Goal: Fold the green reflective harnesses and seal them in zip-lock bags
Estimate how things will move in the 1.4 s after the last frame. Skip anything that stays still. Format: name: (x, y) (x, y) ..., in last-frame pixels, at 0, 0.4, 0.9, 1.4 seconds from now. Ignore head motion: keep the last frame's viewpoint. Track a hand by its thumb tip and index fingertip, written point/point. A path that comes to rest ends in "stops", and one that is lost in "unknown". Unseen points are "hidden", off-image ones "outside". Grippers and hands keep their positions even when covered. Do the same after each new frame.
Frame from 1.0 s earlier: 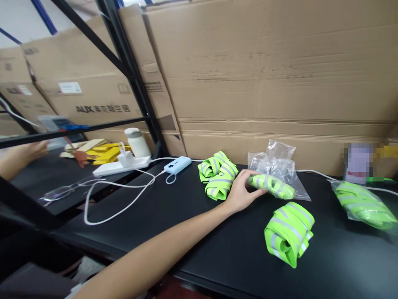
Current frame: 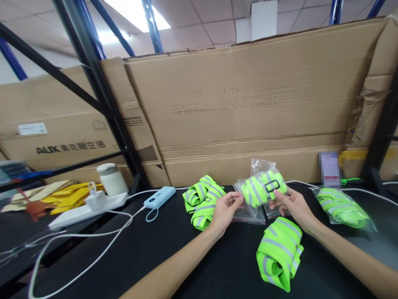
green reflective harness in a clear zip-lock bag: (262, 189) (238, 188) (254, 192) (255, 195)
left hand: (246, 196)/(243, 197) (241, 195)/(239, 200) (260, 211)/(255, 218) (262, 215)/(251, 217)
right hand: (274, 192)/(274, 193) (268, 204)/(264, 194) (258, 220)/(264, 221) (265, 208)/(269, 220)

